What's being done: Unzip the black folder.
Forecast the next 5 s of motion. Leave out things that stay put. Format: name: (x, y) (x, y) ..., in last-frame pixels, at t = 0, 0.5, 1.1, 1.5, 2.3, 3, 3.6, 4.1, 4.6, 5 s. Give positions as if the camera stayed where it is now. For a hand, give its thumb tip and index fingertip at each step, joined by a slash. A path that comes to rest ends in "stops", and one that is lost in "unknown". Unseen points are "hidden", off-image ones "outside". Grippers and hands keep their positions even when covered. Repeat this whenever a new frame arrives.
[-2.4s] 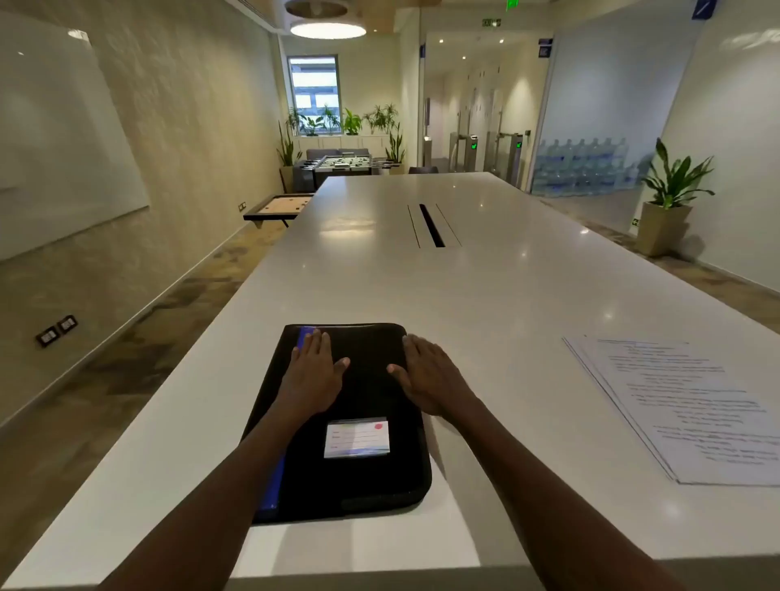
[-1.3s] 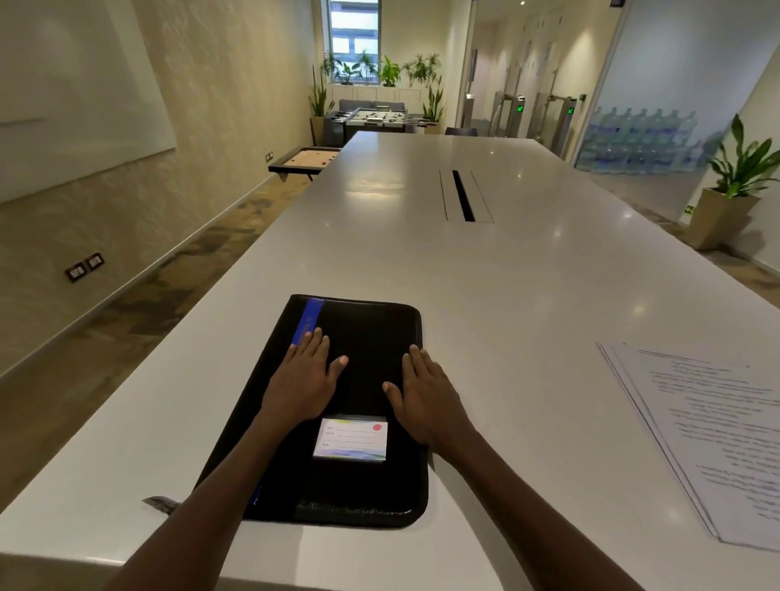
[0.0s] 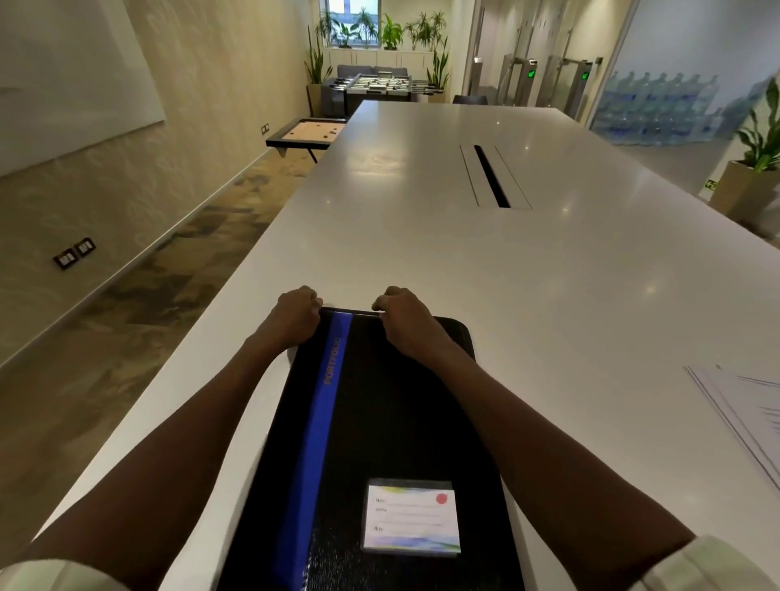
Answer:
left hand: (312, 301)/(310, 306) (341, 310)/(310, 302) (332, 301)/(330, 290) (328, 296)/(323, 298) (315, 311)/(318, 297) (316, 310)/(302, 300) (319, 308)/(303, 296) (316, 308)/(302, 293) (329, 307)/(339, 308) (361, 314)/(365, 314)
right hand: (390, 313)/(378, 312) (372, 312)/(359, 313) (375, 314)/(363, 309) (344, 305)/(350, 315) (326, 302)/(340, 295) (331, 303)/(336, 296) (354, 309)/(358, 308) (390, 310)/(393, 308) (403, 312)/(393, 311) (403, 310)/(395, 311)

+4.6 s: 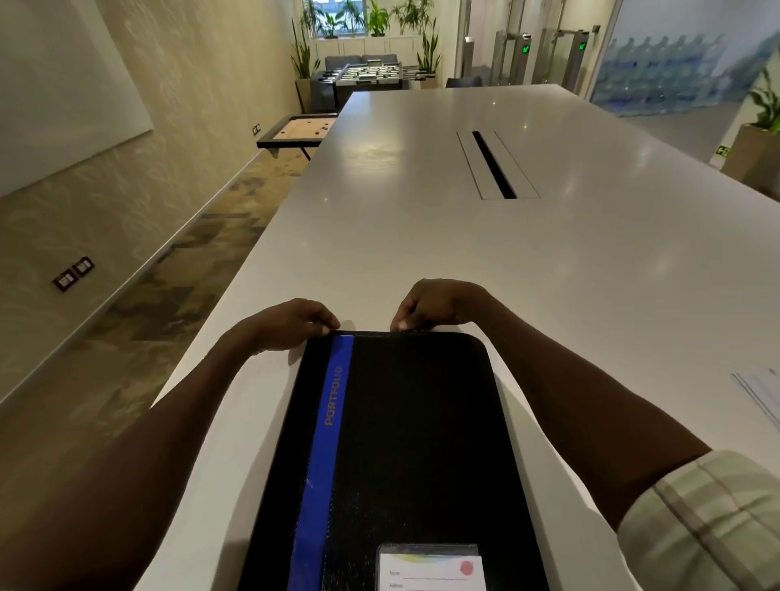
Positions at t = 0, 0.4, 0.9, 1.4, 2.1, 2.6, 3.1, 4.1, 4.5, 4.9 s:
black zip folder with blue stripe: (390, 469) (389, 466) (380, 457) (378, 455) (382, 455) (388, 451) (388, 452) (386, 472) (387, 479) (390, 486)
left hand: (324, 329)/(336, 329) (361, 335)/(366, 334) (344, 334)/(349, 332) (378, 326)/(383, 327) (440, 330)/(447, 325) (440, 329)/(447, 322) (440, 331)/(446, 323) (490, 399)/(459, 383) (489, 388)/(472, 388) (491, 391)/(472, 393)
right hand: (407, 329)/(396, 329) (407, 326)/(399, 328) (466, 323)/(454, 324) (471, 331)/(459, 330) (481, 348)/(477, 347) (500, 385)/(493, 387) (523, 429)/(509, 434) (517, 441)/(509, 449) (543, 469)/(530, 474) (565, 524)/(549, 528)

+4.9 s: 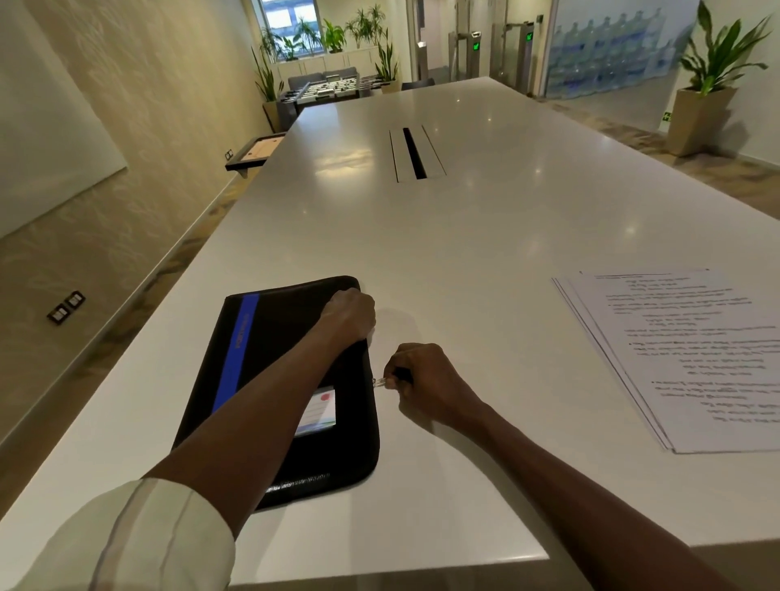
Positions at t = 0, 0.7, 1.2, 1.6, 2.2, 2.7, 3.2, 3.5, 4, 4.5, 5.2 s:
black zip folder with blue stripe: (283, 375) (283, 376) (276, 382) (275, 383) (266, 385) (260, 388) (259, 386) (243, 396) (237, 391) (246, 388) (255, 383)
left hand: (365, 310)/(356, 316) (364, 319)/(356, 317) (380, 384)/(356, 373) (374, 372)/(366, 377) (368, 371)/(367, 375) (362, 377)/(369, 377) (363, 380)/(368, 383) (327, 404)/(313, 412) (274, 501)/(279, 525) (265, 502)/(272, 514) (238, 525)/(221, 555)
right hand: (403, 382)/(390, 384) (399, 423)/(394, 431) (388, 426)/(382, 428) (388, 452)/(379, 454) (352, 500)/(344, 526) (307, 514)/(302, 514) (267, 513)/(270, 505) (269, 522)/(277, 532) (270, 533)/(269, 534) (333, 448)/(368, 435) (343, 436)/(362, 465)

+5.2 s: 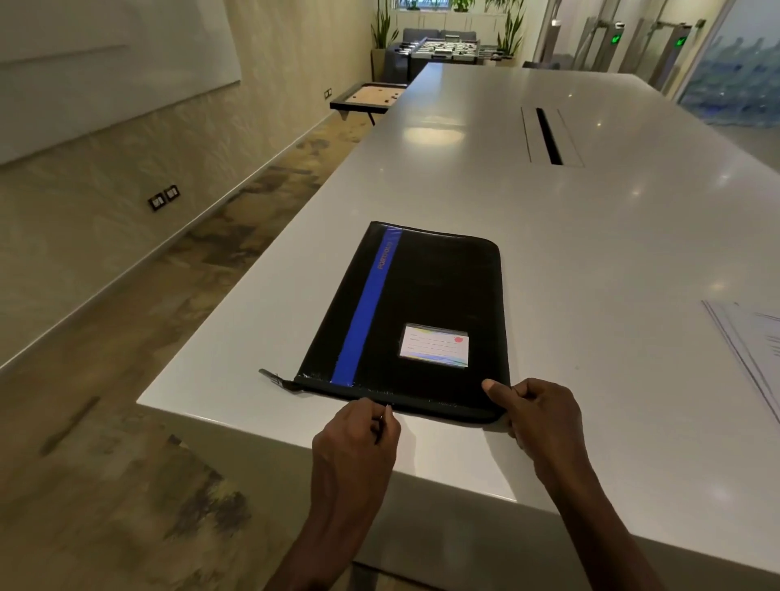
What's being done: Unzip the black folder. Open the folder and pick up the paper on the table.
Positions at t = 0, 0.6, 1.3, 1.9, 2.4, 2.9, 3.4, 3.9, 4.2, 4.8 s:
black zip folder with blue stripe: (420, 307) (421, 309) (423, 308) (424, 310) (420, 310) (414, 299) (399, 309) (363, 296) (344, 297) (343, 304)
left hand: (382, 421)/(376, 439) (339, 415)/(334, 426) (283, 407)/(277, 411) (280, 384)/(265, 387) (464, 409)/(454, 361) (487, 367)/(481, 354) (381, 265)/(379, 253) (202, 222)/(191, 203) (133, 262)/(133, 259) (132, 313)/(130, 322)
right hand: (487, 380)/(500, 410) (486, 380)/(502, 411) (486, 381)/(501, 411) (487, 381)/(502, 413) (486, 381)/(499, 407) (527, 343)/(505, 371) (483, 396)/(483, 389) (480, 416)/(477, 408) (478, 421)/(475, 409) (483, 424)/(478, 409)

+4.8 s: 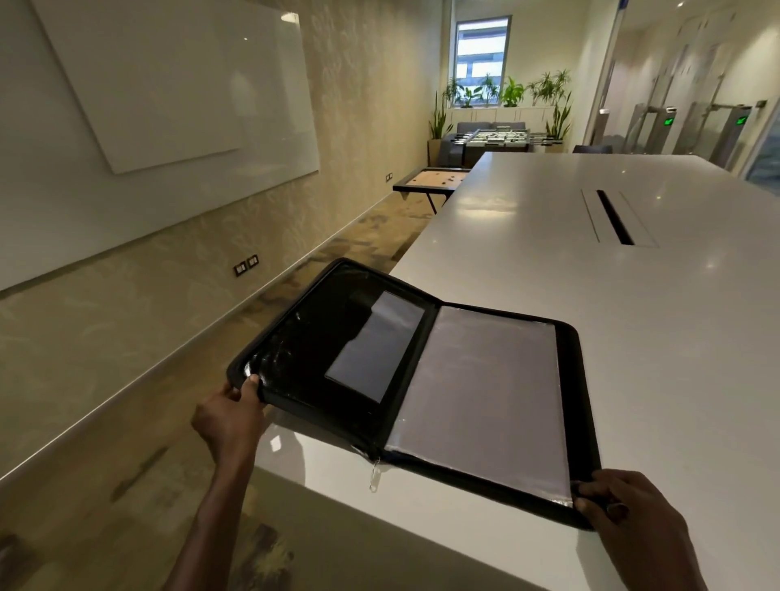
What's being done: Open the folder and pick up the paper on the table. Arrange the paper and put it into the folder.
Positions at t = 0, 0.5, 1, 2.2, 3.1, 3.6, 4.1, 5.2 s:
left hand: (251, 377)/(246, 385) (329, 339)/(313, 314) (497, 388)/(492, 363) outside outside outside outside outside
right hand: (586, 526)/(579, 507) (580, 508)/(581, 490) (607, 494)/(616, 484) outside outside outside outside outside

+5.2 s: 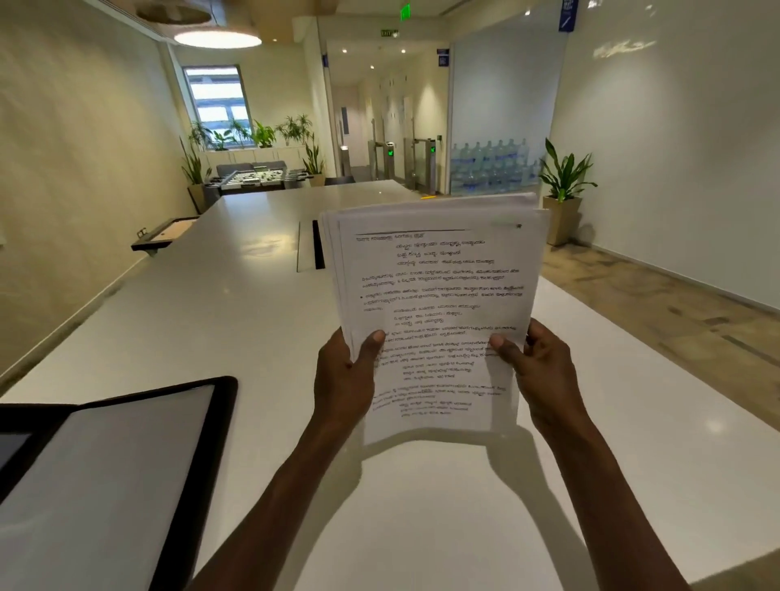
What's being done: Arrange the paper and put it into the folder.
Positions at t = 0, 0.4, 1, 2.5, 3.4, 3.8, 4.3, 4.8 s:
stack of handwritten white papers: (435, 323) (418, 347) (416, 342) (404, 338) (413, 383) (419, 370) (421, 379) (408, 374)
left hand: (376, 330)/(374, 322) (366, 336)/(362, 331) (372, 340)/(363, 329) (338, 365)/(327, 344) (360, 412)/(341, 386) (364, 404)/(345, 379) (365, 403)/(347, 382) (348, 401)/(331, 376)
right hand: (493, 338)/(494, 318) (466, 351)/(468, 328) (463, 345)/(469, 319) (505, 359)/(522, 331) (483, 399)/(485, 375) (492, 389)/(491, 364) (488, 391)/(490, 368) (486, 385)/(482, 365)

